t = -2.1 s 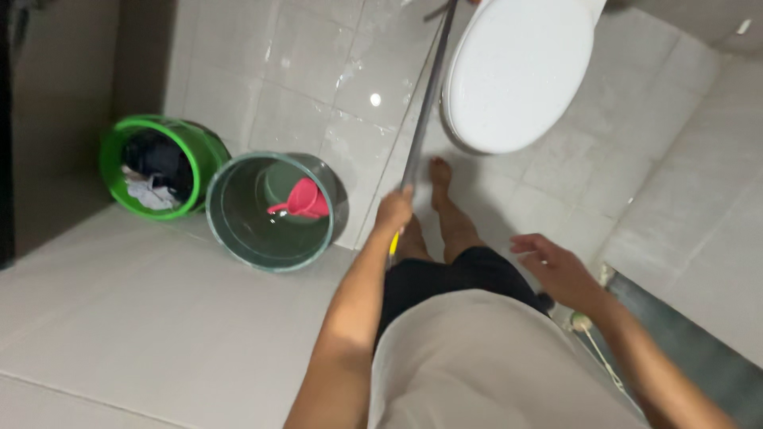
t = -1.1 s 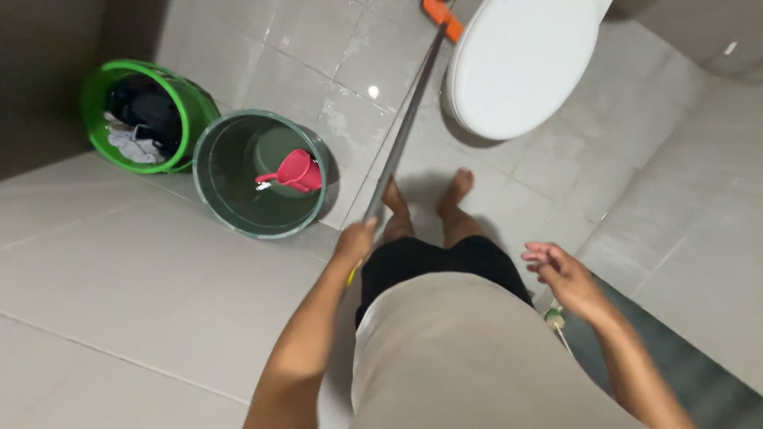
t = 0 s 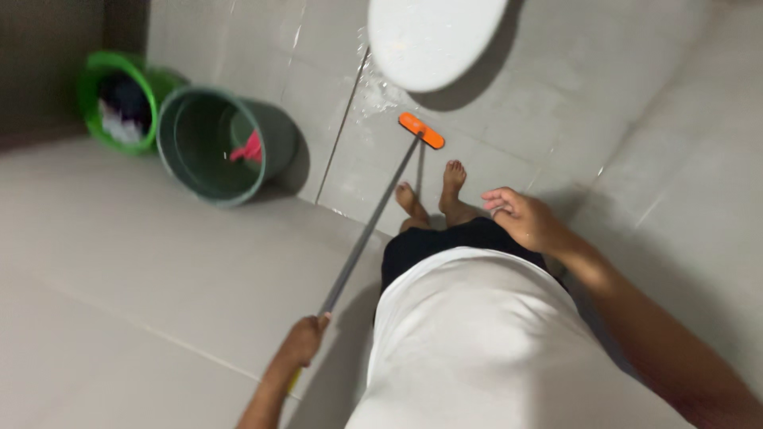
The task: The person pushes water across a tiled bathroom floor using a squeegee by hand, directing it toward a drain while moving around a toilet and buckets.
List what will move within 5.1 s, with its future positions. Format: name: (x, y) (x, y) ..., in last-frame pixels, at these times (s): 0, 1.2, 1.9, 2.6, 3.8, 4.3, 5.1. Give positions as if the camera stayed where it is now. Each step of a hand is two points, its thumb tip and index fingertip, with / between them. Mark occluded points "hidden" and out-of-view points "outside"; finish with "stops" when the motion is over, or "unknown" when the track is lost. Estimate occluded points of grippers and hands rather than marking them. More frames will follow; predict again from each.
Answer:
orange floor squeegee with long grey handle: (379, 211) (479, 168) (481, 168) (514, 100) (633, 91) (614, 18) (619, 3)
left hand: (329, 310)/(321, 332) (437, 300)/(428, 272) (440, 300)/(429, 272) (462, 218)/(454, 189) (620, 176)/(622, 139) (617, 144)/(632, 116) (596, 134)/(603, 104)
right hand: (495, 213)/(483, 196) (627, 254)/(616, 234) (646, 242)/(631, 222) (663, 243)/(650, 223) (669, 212)/(655, 191) (646, 184)/(641, 167) (638, 160)/(630, 148)

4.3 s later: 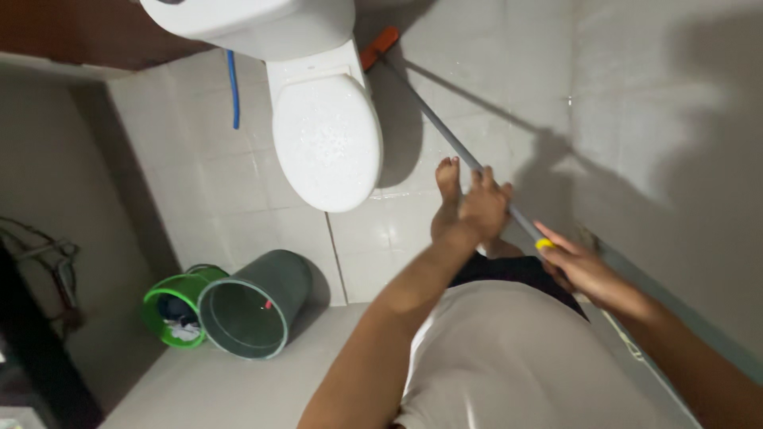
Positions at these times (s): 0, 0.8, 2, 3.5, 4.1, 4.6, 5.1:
orange floor squeegee with long grey handle: (444, 131) (443, 117) (556, 197) (548, 245) (540, 164) (583, 234) (610, 202)
left hand: (508, 214)/(508, 185) (493, 206)/(486, 179) (548, 264)/(557, 245) (374, 285)/(369, 281) (318, 267)/(315, 263) (382, 277)/(381, 274) (443, 300)/(437, 293)
right hand: (542, 246)/(540, 222) (519, 235)/(518, 216) (616, 368)/(619, 335) (569, 379)/(571, 359) (533, 257)/(542, 239) (605, 364)/(607, 344) (628, 320)/(628, 293)

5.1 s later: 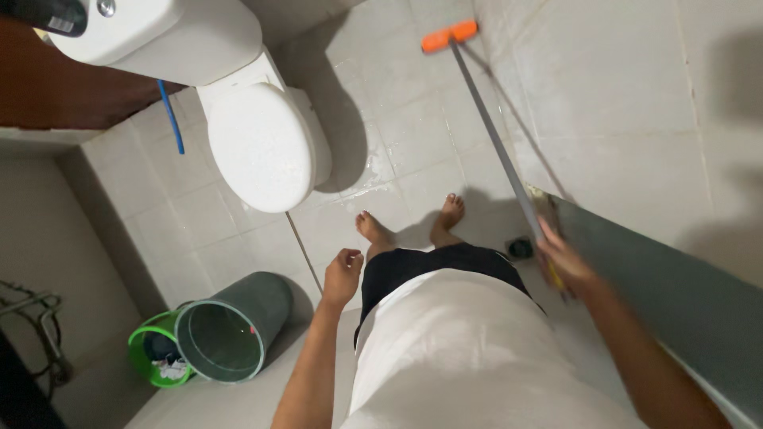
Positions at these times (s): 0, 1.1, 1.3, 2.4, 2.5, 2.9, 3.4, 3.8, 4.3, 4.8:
orange floor squeegee with long grey handle: (492, 131) (419, 182) (392, 144) (372, 147) (383, 187) (363, 160) (359, 201) (337, 179) (309, 128) (279, 168)
left hand: (360, 256)/(357, 254) (312, 305)/(315, 307) (294, 313)/(296, 314) (251, 270)/(254, 272) (245, 261)/(249, 262) (258, 251)/(260, 254) (234, 200)/(236, 202) (258, 206)/(262, 204) (241, 189)/(249, 166) (179, 213)/(187, 189)
right hand: (535, 239)/(536, 215) (482, 294)/(486, 261) (440, 241)/(443, 215) (424, 273)/(423, 240) (439, 328)/(442, 294) (414, 285)/(411, 248) (363, 343)/(378, 310) (303, 278)/(329, 261) (257, 264)/(274, 247) (298, 336)/(315, 326)

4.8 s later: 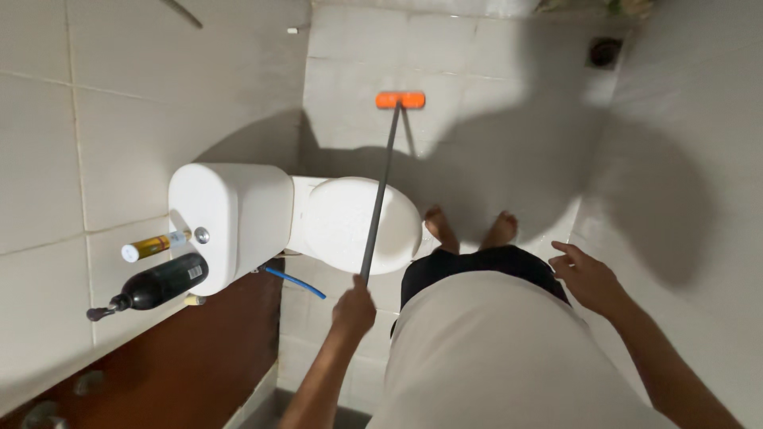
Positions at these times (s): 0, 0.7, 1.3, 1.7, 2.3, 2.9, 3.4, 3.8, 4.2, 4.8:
orange floor squeegee with long grey handle: (381, 191) (429, 237) (457, 155) (476, 218) (495, 191) (553, 165) (580, 201) (543, 278) (575, 216) (569, 294)
left hand: (367, 295)/(353, 277) (404, 376)/(389, 353) (440, 262)/(425, 245) (444, 336)/(429, 317) (446, 296)/(433, 275) (516, 247)/(506, 240) (488, 249)/(479, 251) (411, 248)/(405, 250) (437, 250)/(429, 252) (428, 329)/(422, 326)
right hand: (555, 261)/(555, 248) (585, 266)/(588, 250) (617, 268)/(616, 249) (610, 286)/(609, 269) (627, 284)/(627, 266) (567, 276)/(556, 262) (567, 335)/(583, 315) outside/(539, 418) (558, 325)/(561, 326) (549, 426)/outside

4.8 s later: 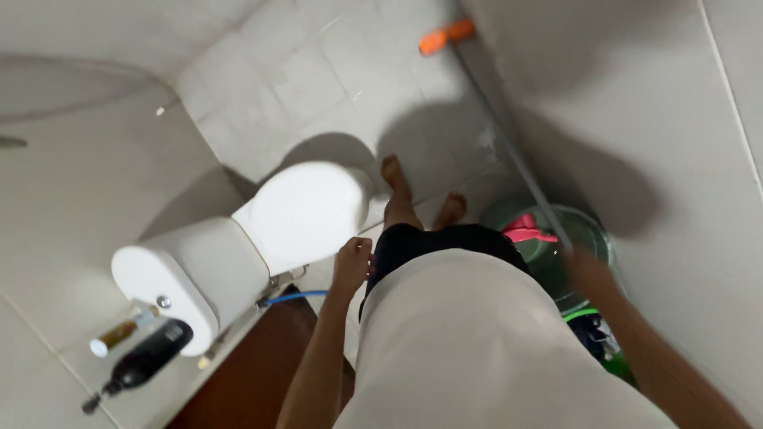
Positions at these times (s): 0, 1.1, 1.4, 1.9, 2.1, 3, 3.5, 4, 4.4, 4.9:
orange floor squeegee with long grey handle: (498, 129) (415, 136) (439, 232) (401, 182) (431, 230) (371, 236) (377, 293) (402, 270) (356, 267) (371, 278)
left hand: (369, 241)/(370, 245) (308, 328)/(311, 326) (307, 336)/(311, 335) (294, 331)/(297, 329) (301, 329)/(305, 327) (371, 309)/(360, 291) (304, 385)/(302, 357) (321, 327)/(323, 305) (278, 323)/(282, 299) (284, 340)/(294, 316)
right hand: (565, 254)/(574, 257) (466, 224)/(469, 222) (520, 371)/(528, 367) (464, 272)/(471, 270) (500, 364)/(510, 358) (399, 391)/(400, 369) outside/(487, 412) outside/(443, 414) (407, 423)/(413, 406) outside/(419, 416)

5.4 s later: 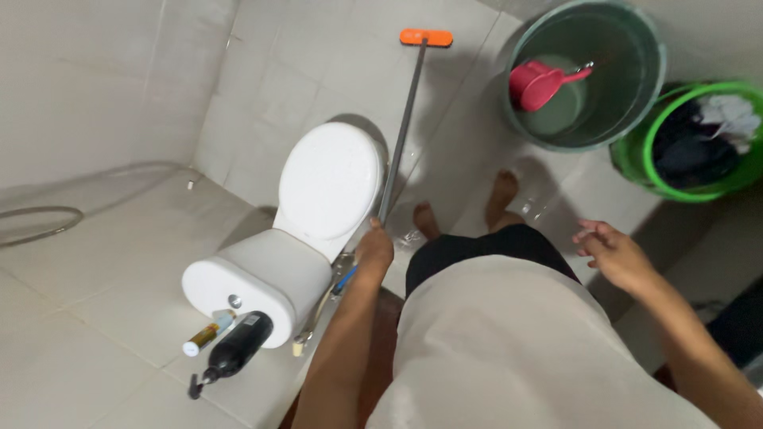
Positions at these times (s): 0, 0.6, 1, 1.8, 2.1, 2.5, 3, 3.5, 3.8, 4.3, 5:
orange floor squeegee with long grey handle: (405, 125) (414, 178) (405, 150) (421, 77) (399, 43) (454, 50) outside outside outside outside outside
left hand: (377, 237)/(371, 221) (429, 307)/(421, 305) (425, 257)/(417, 254) (482, 160)/(478, 160) (437, 170)/(438, 186) (370, 197)/(378, 203) (365, 183)/(373, 191) (374, 115)/(384, 127) (377, 100)/(386, 111) (372, 102)/(380, 114) (280, 127)/(291, 137)
right hand: (584, 238)/(579, 224) (634, 199)/(624, 190) (654, 185)/(643, 175) (491, 131)/(487, 124) (464, 87)/(462, 68) (596, 106)/(581, 79) (481, 6)/outside (643, 25)/(629, 7) outside outside outside

